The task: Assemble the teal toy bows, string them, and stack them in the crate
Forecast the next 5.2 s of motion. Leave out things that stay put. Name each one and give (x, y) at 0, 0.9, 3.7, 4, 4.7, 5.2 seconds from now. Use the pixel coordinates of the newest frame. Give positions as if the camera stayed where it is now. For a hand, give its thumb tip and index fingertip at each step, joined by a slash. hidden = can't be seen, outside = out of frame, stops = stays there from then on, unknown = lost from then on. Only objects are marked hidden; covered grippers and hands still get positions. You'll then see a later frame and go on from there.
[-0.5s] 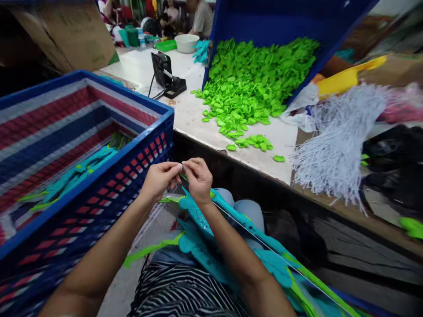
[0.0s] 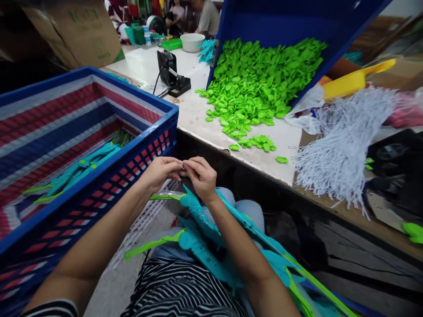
teal toy bow with green tips: (215, 233) (215, 233) (220, 198) (238, 199) (235, 210) (235, 211)
small green plastic cap: (234, 147) (234, 147) (234, 147) (235, 147) (258, 158) (236, 210)
left hand: (185, 166)/(185, 167) (189, 172)/(190, 176) unknown
right hand: (186, 165)/(180, 165) (194, 171)/(190, 174) (229, 208)/(231, 195) (237, 149)/(232, 146) (256, 155)/(256, 154) (236, 217)/(231, 210)

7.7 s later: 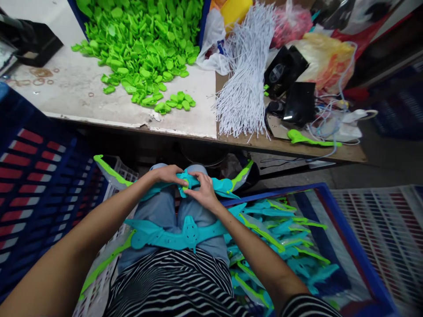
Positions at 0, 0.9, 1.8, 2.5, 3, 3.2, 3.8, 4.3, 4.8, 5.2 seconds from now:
teal toy bow with green tips: (190, 233) (191, 231) (183, 219) (183, 218) (185, 220) (180, 220) (180, 220) (181, 222) (181, 215) (182, 215)
small green plastic cap: (192, 103) (188, 104) (198, 194) (184, 221) hidden hidden hidden hidden hidden hidden
small green plastic cap: hidden hidden (190, 99) (190, 99) (190, 99) (190, 99) (193, 96) (195, 116) (191, 178) (186, 191)
left hand: (188, 184)/(180, 181) (179, 222)/(180, 208) (182, 220)/(178, 222) (186, 217)/(179, 212) (182, 227)/(185, 215) (173, 229)/(185, 213) (179, 233)/(187, 209) (178, 219)/(180, 199) (180, 205)/(178, 208) (183, 205)/(178, 208)
right hand: (183, 189)/(187, 175) (191, 108)/(190, 104) (197, 198)/(194, 193) (182, 222)/(183, 207) (193, 176)/(189, 171) (196, 114)/(193, 108) (196, 96)/(188, 87) (197, 117)/(198, 108) (192, 180)/(189, 177) (188, 196)/(185, 189)

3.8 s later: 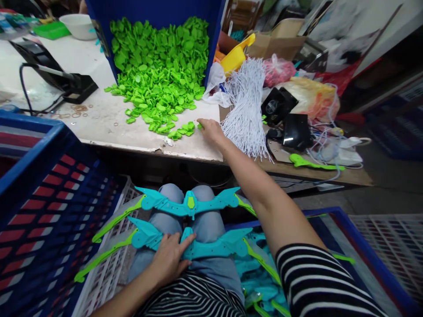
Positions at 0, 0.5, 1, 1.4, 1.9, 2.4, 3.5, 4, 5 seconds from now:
teal toy bow with green tips: (188, 246) (189, 248) (190, 240) (191, 241) (189, 242) (189, 241) (190, 253) (194, 251) (200, 266)
small green plastic cap: (200, 127) (203, 143) (200, 201) (196, 214) (189, 239) (187, 239) hidden hidden (199, 261)
white string: hidden hidden hidden hidden hidden hidden (234, 178) (251, 193) (227, 211)
left hand: (186, 262)/(195, 234) (186, 245)/(187, 223) (188, 229)/(186, 233) (191, 228)/(186, 232) (192, 230)/(186, 234) (195, 233)/(188, 232) (187, 222)/(189, 203) (196, 252)/(201, 232) (227, 239)/(236, 248)
right hand: (202, 127)/(195, 120) (204, 144)/(205, 137) (201, 202)/(198, 200) (198, 219)/(195, 212) (187, 246)/(186, 240) (183, 243)/(184, 219) (226, 187)/(219, 183) (238, 214)/(237, 210) (249, 221)/(241, 202)

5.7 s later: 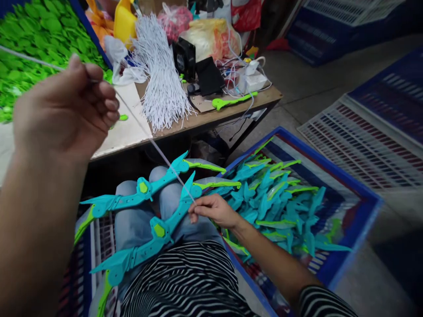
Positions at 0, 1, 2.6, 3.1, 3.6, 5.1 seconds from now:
white string: (142, 128) (237, 172) (211, 232) stops
white string: hidden hidden hidden (187, 110) (205, 138) (184, 180)
left hand: (72, 61)/(115, 72) (233, 199)/(231, 200) (141, 225)/(144, 220) (179, 176)/(180, 172) (218, 166)/(215, 174) (131, 186)/(130, 189)
right hand: (191, 211)/(186, 213) (250, 184)/(246, 185) (208, 126)/(203, 127) (184, 103)/(184, 104) (209, 159)/(209, 159) (224, 177)/(226, 163)

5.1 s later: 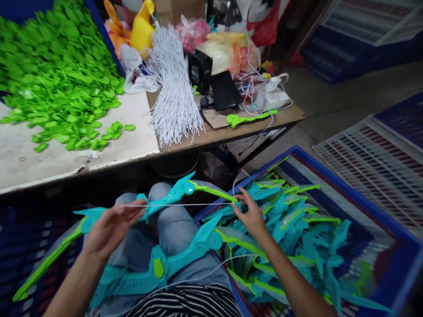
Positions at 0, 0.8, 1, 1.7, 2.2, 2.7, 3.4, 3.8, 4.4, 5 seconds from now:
teal toy bow with green tips: (142, 207) (149, 200) (146, 205) (135, 208) (133, 210) (136, 209) (65, 258) (69, 251) (41, 278) outside
small green plastic cap: hidden (140, 200) hidden hidden hidden hidden hidden hidden (93, 235) hidden
white string: (188, 204) (74, 283) (49, 295) outside outside outside outside outside outside hidden
left hand: (126, 209)/(125, 214) (48, 268)/(69, 264) (3, 289)/(22, 285) outside outside outside outside outside/(8, 259) outside outside
right hand: (234, 203)/(237, 186) (111, 225)/(98, 212) (112, 221)/(101, 211) (109, 222)/(104, 211) (110, 222)/(103, 211) (116, 220)/(106, 211) outside outside outside outside

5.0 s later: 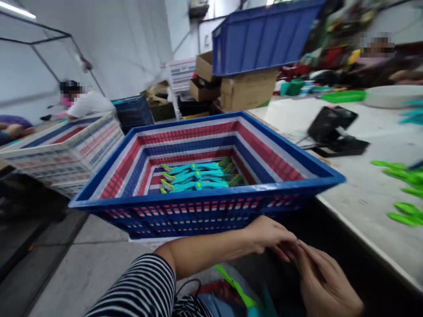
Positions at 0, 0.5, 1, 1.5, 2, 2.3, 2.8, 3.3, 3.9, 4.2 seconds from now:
teal toy bow with green tips: (307, 282) (302, 280) outside outside stops
teal toy bow with green tips: (254, 308) (254, 308) (254, 308) (254, 308) outside outside outside outside outside outside
left hand: (297, 243)/(295, 244) (290, 257)/(289, 255) (282, 265)/(282, 260) (199, 258)/(196, 261) outside outside (234, 279)/(232, 272) (254, 275)/(245, 271) (262, 276)/(257, 265) (272, 282)/(263, 271)
right hand: (295, 248)/(292, 240) (297, 261)/(295, 252) unknown

